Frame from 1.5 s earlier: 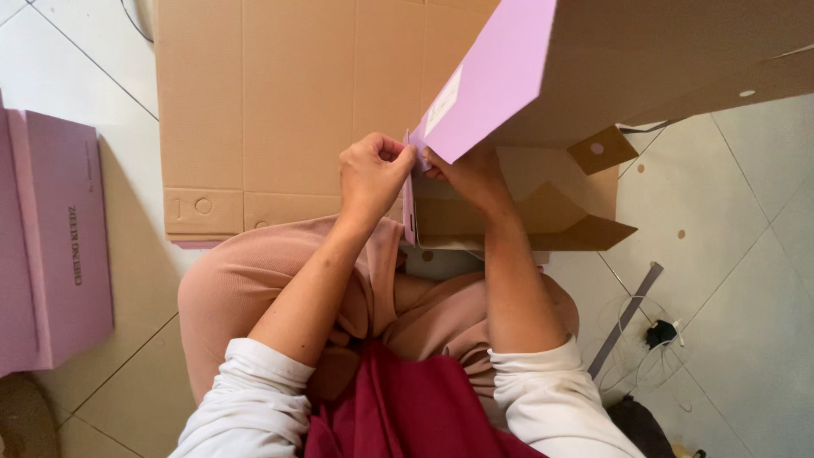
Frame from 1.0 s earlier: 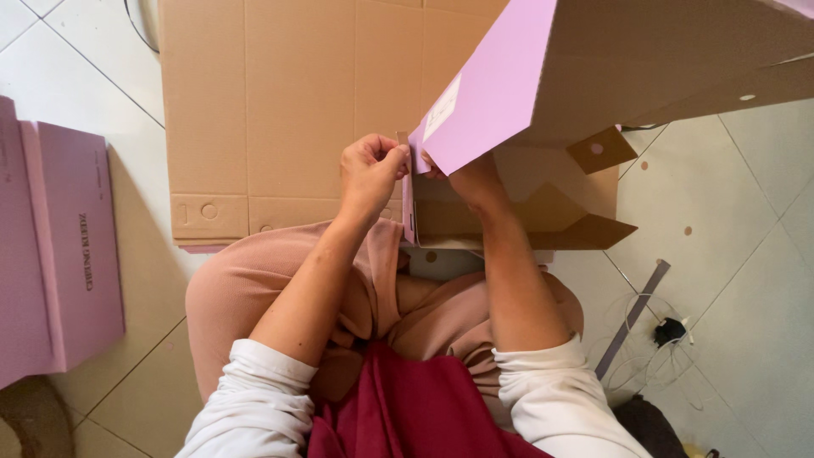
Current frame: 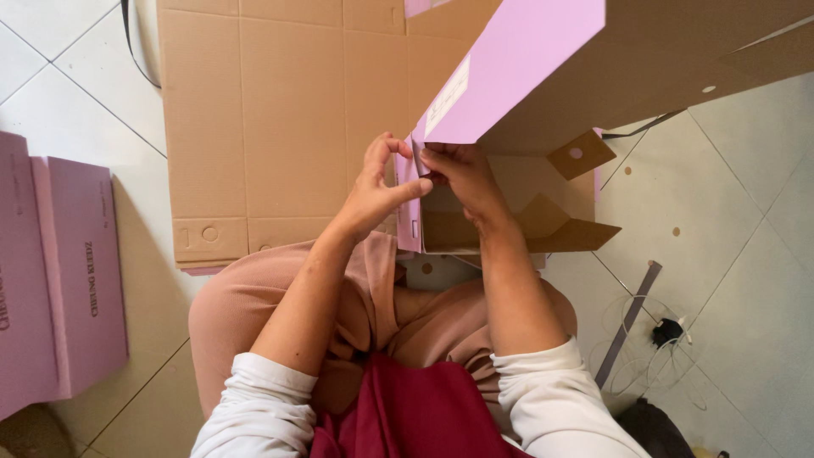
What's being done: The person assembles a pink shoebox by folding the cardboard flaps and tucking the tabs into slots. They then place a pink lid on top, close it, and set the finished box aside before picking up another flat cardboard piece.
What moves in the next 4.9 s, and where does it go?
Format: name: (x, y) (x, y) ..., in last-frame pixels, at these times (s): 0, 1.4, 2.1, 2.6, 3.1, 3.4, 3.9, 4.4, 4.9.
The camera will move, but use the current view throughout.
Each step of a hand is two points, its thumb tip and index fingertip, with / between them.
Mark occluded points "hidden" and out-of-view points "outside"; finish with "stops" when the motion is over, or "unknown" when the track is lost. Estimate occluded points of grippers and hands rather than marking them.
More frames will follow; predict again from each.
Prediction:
pink cardboard shoebox: (534, 137) (438, 54) (428, 77) (426, 103) (439, 101) (436, 103) (465, 73) (445, 49) (456, 29)
left hand: (425, 186)/(408, 154) (316, 118)/(303, 64) (223, 97)/(243, 50) (274, 114)/(289, 57) (271, 80)/(315, 68) (267, 79)/(306, 58) (222, 94)/(184, 42) (422, 165)/(422, 148) (397, 175)/(410, 164)
right hand: (425, 150)/(423, 155) (606, 113)/(605, 119) (678, 113)/(636, 61) (553, 158)/(555, 86) (567, 103)/(556, 82) (596, 128)/(559, 59) (550, 101)/(537, 103) (494, 114)/(503, 111) (421, 164)/(423, 146)

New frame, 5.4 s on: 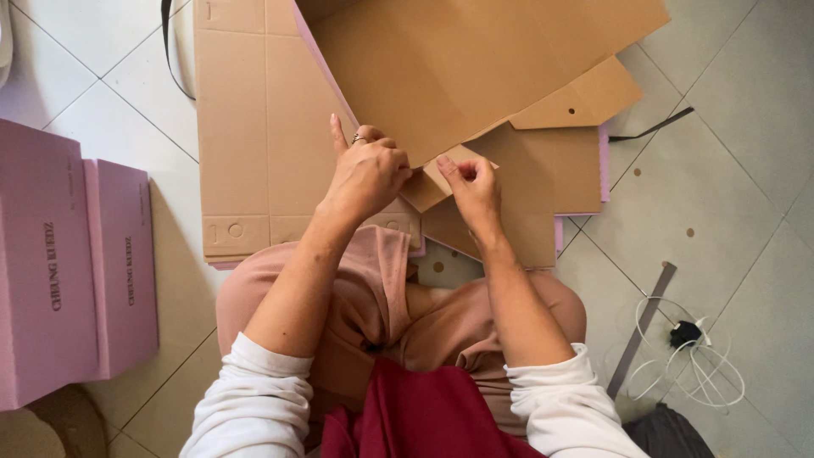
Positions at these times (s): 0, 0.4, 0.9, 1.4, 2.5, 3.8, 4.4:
pink cardboard shoebox: (458, 57) (444, 64) (445, 67) (447, 71) (450, 70) (450, 73) (451, 63)
left hand: (405, 171)/(403, 172) (406, 162)/(395, 173) (399, 159)/(392, 169) (412, 166)/(395, 172) (405, 160)/(403, 170) (411, 163)/(414, 161) (416, 165)/(420, 160)
right hand: (442, 161)/(460, 166) (441, 180)/(470, 175) (422, 188)/(421, 192) (425, 181)/(416, 187) (424, 182)/(418, 188) (421, 179)/(419, 184) (422, 172)/(419, 176)

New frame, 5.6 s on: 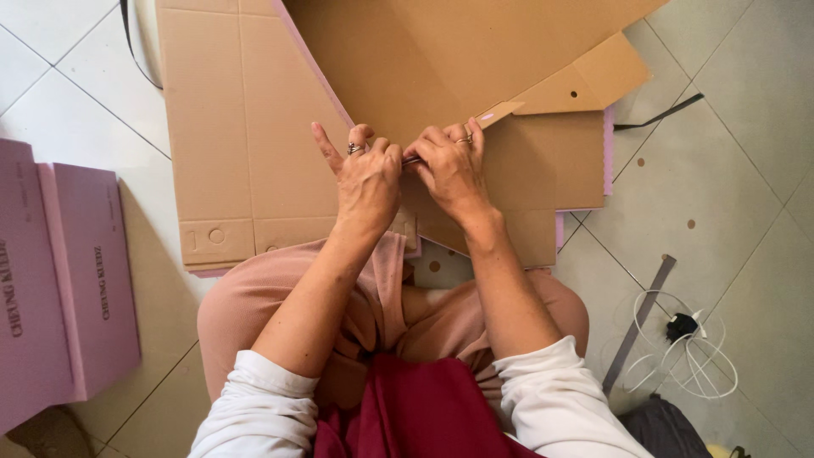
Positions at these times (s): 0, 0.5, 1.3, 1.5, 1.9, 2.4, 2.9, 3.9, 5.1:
pink cardboard shoebox: (441, 45) (428, 55) (433, 53) (436, 43) (442, 50) (406, 24) (405, 37) (421, 60) (412, 69)
left hand: (388, 164)/(392, 162) (327, 151)/(335, 160) (380, 144)/(385, 144) (382, 141)/(389, 141) (407, 154)/(409, 151) (410, 136)/(415, 123) (402, 139)/(408, 131) (440, 151)/(429, 151) (428, 151)/(408, 159)
right hand: (412, 166)/(410, 156) (443, 158)/(450, 115) (441, 143)/(455, 140) (454, 132)/(467, 131) (453, 137)/(456, 129) (432, 144)/(418, 125) (443, 142)/(451, 133) (434, 153)/(432, 143) (425, 162)/(423, 158)

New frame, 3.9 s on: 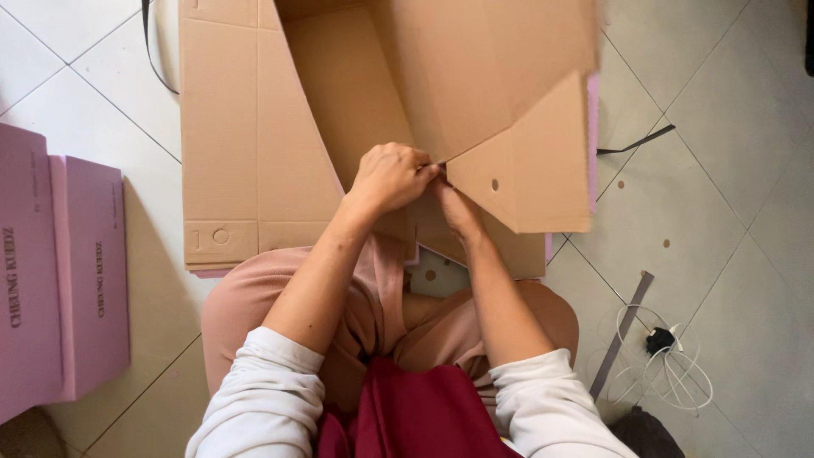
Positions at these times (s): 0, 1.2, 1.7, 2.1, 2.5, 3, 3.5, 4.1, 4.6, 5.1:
pink cardboard shoebox: (420, 83) (411, 90) (408, 92) (406, 95) (404, 97) (391, 106) (378, 107) (375, 104) (375, 102) (368, 107)
left hand: (436, 167)/(425, 167) (424, 167)/(404, 174) (424, 167)/(411, 172) (427, 166)/(422, 164) (421, 160)/(419, 160) (417, 163)/(411, 163) (412, 161)/(413, 166) (409, 163)/(411, 168) (408, 164)/(414, 166) (406, 180)/(407, 183)
right hand: (428, 170)/(427, 160) (420, 177)/(417, 174) (420, 180)/(416, 178) (429, 183)/(424, 183) (434, 192)/(430, 189) (432, 193)/(429, 192) (426, 190)/(426, 191) (425, 189)/(424, 191) (423, 190)/(421, 190) (418, 191)/(418, 191)

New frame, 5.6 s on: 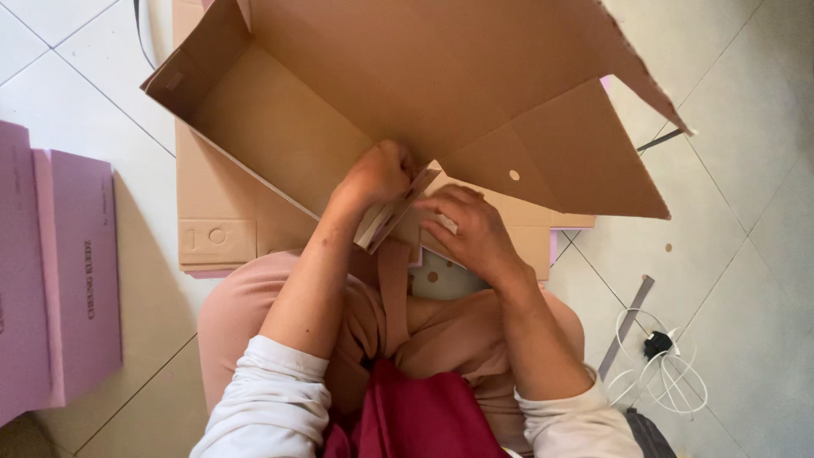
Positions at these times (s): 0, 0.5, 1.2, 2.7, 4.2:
pink cardboard shoebox: (369, 99) (372, 99) (377, 97) (373, 96) (431, 105)
left hand: (403, 178)/(408, 176) (408, 177)/(412, 169) (416, 182)/(414, 173) (396, 148)/(407, 143) (327, 109)/(288, 67)
right hand: (427, 225)/(421, 202) (431, 186)/(424, 175) (429, 183)/(424, 184) (424, 186)/(414, 184) (516, 149)/(511, 136)

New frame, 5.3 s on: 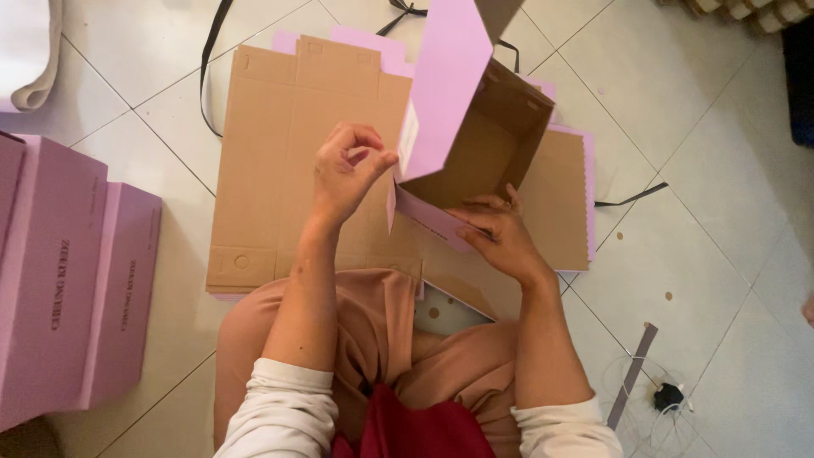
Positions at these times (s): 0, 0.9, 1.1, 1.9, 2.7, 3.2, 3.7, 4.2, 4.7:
pink cardboard shoebox: (464, 121) (465, 130) (489, 130) (458, 125) (466, 129) (489, 132) (481, 133) (469, 129) (467, 134)
left hand: (397, 157)/(376, 135) (401, 148)/(379, 104) (423, 192)/(440, 165) (438, 195)/(407, 173) (442, 193)/(420, 184) (429, 207)/(443, 199) (415, 211)/(433, 205) (416, 209)/(425, 210) (403, 199)/(409, 192)
right hand: (460, 234)/(450, 212) (444, 206)/(447, 189) (457, 202)/(464, 189) (499, 218)/(509, 211) (482, 227)/(496, 220) (459, 216)/(461, 208) (438, 210)/(447, 205) (437, 216)/(442, 209) (434, 217)/(436, 205)

